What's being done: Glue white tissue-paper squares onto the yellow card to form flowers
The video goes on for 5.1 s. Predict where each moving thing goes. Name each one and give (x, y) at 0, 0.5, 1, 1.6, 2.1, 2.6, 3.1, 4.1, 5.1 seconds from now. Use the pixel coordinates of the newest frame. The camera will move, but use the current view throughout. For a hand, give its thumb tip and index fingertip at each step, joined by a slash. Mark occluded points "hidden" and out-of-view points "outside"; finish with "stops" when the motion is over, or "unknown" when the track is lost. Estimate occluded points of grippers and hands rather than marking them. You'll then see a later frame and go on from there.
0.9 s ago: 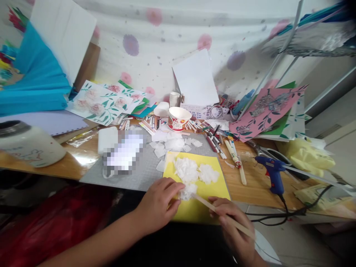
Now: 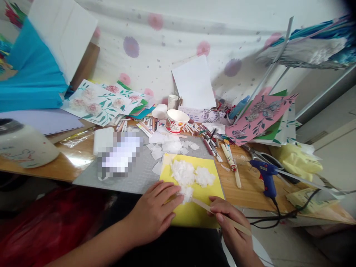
wooden craft stick: (220, 216) (227, 206) (222, 203) (211, 187) (219, 175) stops
blue hot glue gun: (266, 174) (266, 174) (266, 174) (266, 174) (266, 174) (268, 170) (214, 204) (209, 207) (203, 208)
left hand: (169, 209)/(183, 199) (170, 217)/(190, 200) (161, 208)/(174, 192) (164, 198)/(172, 179) (178, 185)/(190, 178) (169, 186)/(170, 190) (164, 203)/(175, 195) (162, 202)/(175, 195) (167, 204)/(176, 198)
right hand: (217, 214)/(213, 211) (224, 205)/(220, 200) (214, 205)/(209, 190) (201, 213)/(203, 179) (233, 181)/(235, 172) (261, 173)/(265, 176) (211, 211)/(213, 215) (214, 218)/(211, 219) (208, 219)/(206, 221)

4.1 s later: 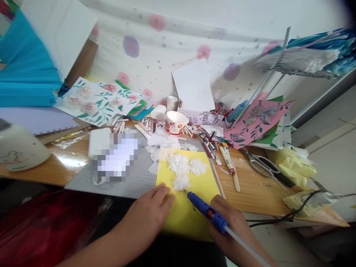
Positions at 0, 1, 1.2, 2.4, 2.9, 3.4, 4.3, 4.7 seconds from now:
wooden craft stick: (219, 179) (219, 179) (219, 179) (219, 179) (219, 179) (219, 179) (232, 185) (222, 187)
blue hot glue gun: (210, 212) (203, 214) (204, 214) (214, 207) (242, 185) (265, 173) (267, 178) (267, 178)
left hand: (161, 207)/(174, 200) (167, 209)/(175, 202) (165, 210)/(175, 200) (163, 212)/(175, 200) (161, 208)/(174, 197) (167, 211)/(179, 201) (156, 173)/(157, 170) (156, 170)/(157, 174)
right hand: (214, 224)/(211, 225) (209, 224)/(206, 226) (211, 225)/(206, 226) (221, 218)/(216, 219) (238, 195)/(232, 189) (257, 174)/(263, 180) (231, 190)/(226, 187) (219, 192)/(219, 187)

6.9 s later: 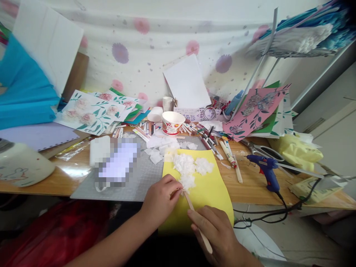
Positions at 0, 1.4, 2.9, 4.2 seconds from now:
wooden craft stick: (198, 221) (226, 218) (214, 216) (244, 217)
white tissue square: (156, 158) (173, 177) (187, 189) hidden
left hand: (177, 190)/(183, 192) (170, 176)/(169, 181) (177, 190)/(182, 195) (153, 157)/(155, 160)
right hand: (197, 223)/(187, 215) (223, 227)/(210, 212) (203, 220)/(194, 212) (225, 222)/(216, 212)

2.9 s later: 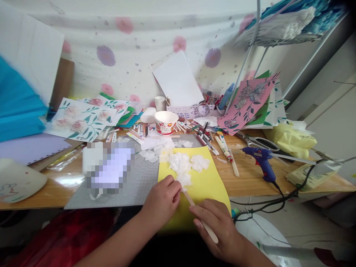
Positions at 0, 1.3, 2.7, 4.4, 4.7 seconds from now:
wooden craft stick: (200, 217) (222, 216) (209, 208) hidden hidden
white tissue square: hidden (152, 157) (185, 187) hidden hidden
left hand: (173, 191)/(179, 195) (147, 160)/(150, 162) (180, 190)/(185, 194) (150, 160)/(150, 163) (151, 161)/(150, 165)
right hand: (199, 218)/(189, 211) (220, 218)/(210, 209) (208, 212)/(199, 207) unknown

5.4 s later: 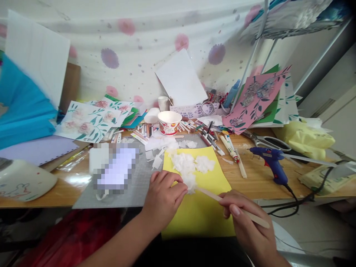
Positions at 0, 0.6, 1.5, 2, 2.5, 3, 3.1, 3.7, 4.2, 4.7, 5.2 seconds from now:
wooden craft stick: (231, 206) (211, 200) (224, 196) (221, 197) (222, 197) (221, 194) (218, 194) (228, 190) stops
white tissue square: hidden hidden hidden hidden hidden hidden hidden hidden (157, 162) (157, 165) (190, 189)
left hand: (183, 185)/(186, 191) (180, 186)/(180, 188) (179, 190)/(192, 184) (181, 190)/(187, 193) (180, 192)/(191, 194) (183, 193)/(190, 195) (183, 193)/(190, 195) (154, 168)/(159, 168) (151, 164)/(152, 168) (150, 163)/(153, 167) (184, 183)/(186, 189)
right hand: (228, 206)/(219, 206) (203, 195)/(202, 208) (225, 190)/(214, 199) (223, 194)/(214, 203) (220, 192)/(212, 202) (220, 188)/(213, 199) (217, 189)/(210, 200) (230, 185)/(221, 189) (226, 189)/(217, 191) (227, 188)/(219, 190) (233, 186)/(226, 191)

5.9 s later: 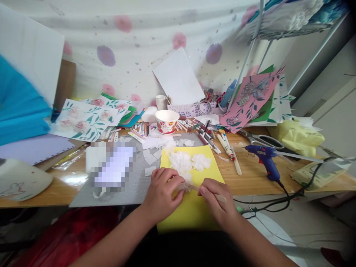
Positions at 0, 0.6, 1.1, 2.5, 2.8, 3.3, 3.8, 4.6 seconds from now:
wooden craft stick: (206, 192) (225, 185) (219, 187) (215, 188) (212, 184) (220, 184) (221, 184) (218, 187)
white tissue square: (150, 171) (150, 171) (150, 171) (150, 171) (150, 171) (149, 172) (161, 172) (191, 184)
left hand: (180, 187)/(184, 184) (181, 188)/(190, 181) (182, 188)/(186, 189) (182, 187)/(186, 192) (183, 188)/(186, 193) (145, 174)/(150, 169) (160, 168)/(162, 171) (186, 183)/(190, 185)
right hand: (200, 185)/(199, 201) (227, 176)/(223, 191) (219, 179)/(214, 192) (213, 179)/(209, 193) (209, 175)/(206, 188) (220, 175)/(214, 186) (223, 174)/(215, 185) (216, 178)/(213, 192)

